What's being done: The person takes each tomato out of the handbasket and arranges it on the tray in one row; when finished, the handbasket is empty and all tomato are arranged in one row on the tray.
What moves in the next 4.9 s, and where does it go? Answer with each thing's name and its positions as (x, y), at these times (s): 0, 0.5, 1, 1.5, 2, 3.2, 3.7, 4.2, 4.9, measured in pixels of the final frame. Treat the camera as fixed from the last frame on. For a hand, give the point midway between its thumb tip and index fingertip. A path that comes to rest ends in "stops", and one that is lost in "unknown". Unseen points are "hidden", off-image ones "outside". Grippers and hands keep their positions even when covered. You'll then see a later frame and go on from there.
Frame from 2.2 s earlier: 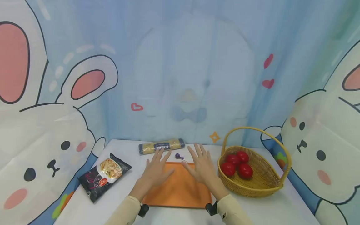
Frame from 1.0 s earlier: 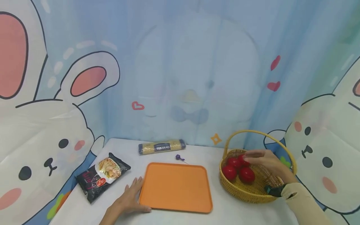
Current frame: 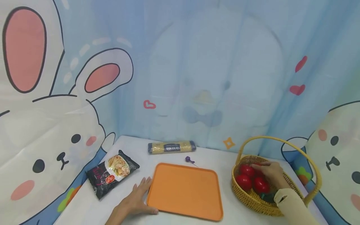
red tomato: hidden hidden (257, 163) (248, 166) (214, 178) (170, 185) (165, 184) (164, 183) (162, 181)
right hand: (264, 164) (263, 169) (265, 161) (255, 163) (222, 173) (178, 181) (175, 180) (173, 180) (173, 177)

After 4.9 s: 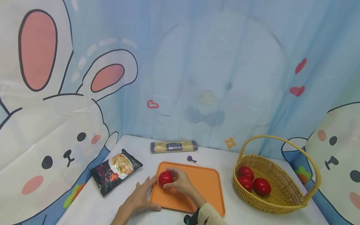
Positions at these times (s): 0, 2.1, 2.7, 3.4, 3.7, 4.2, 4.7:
red tomato: (246, 173) (246, 171) (249, 170) (253, 166) (252, 167) (235, 171) (213, 175)
right hand: (175, 175) (250, 167) (253, 167) (257, 160) (254, 161) (238, 168) (217, 173)

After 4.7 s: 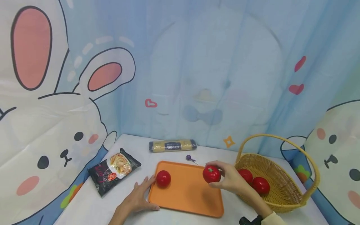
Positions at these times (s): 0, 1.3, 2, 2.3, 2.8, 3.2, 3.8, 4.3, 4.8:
red tomato: (212, 174) (181, 181) stops
red tomato: (245, 176) (245, 176) (245, 176) (245, 176) (245, 176) (245, 176) (245, 178) (243, 173) (235, 175)
right hand: (215, 172) (187, 180) (195, 173) (227, 180) (253, 162) (250, 168) (248, 171) (248, 167) (239, 168)

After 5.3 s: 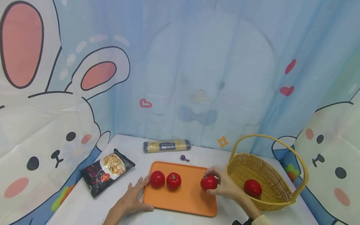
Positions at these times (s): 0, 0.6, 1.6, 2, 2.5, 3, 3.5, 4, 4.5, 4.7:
red tomato: (209, 183) (196, 185) (191, 183) stops
right hand: (214, 179) (201, 181) (198, 179) (205, 172) (236, 169) (258, 165) (258, 175) (259, 179) (253, 176) (252, 175)

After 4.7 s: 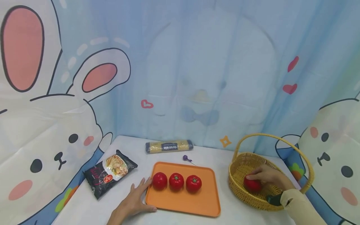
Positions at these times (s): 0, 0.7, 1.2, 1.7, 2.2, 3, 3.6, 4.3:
red tomato: (253, 183) (246, 174) (248, 169) (247, 171) (247, 168) (233, 172) (215, 180) (211, 183)
right hand: (255, 175) (250, 170) (250, 161) (251, 166) (250, 165) (236, 170) (218, 179) (215, 181)

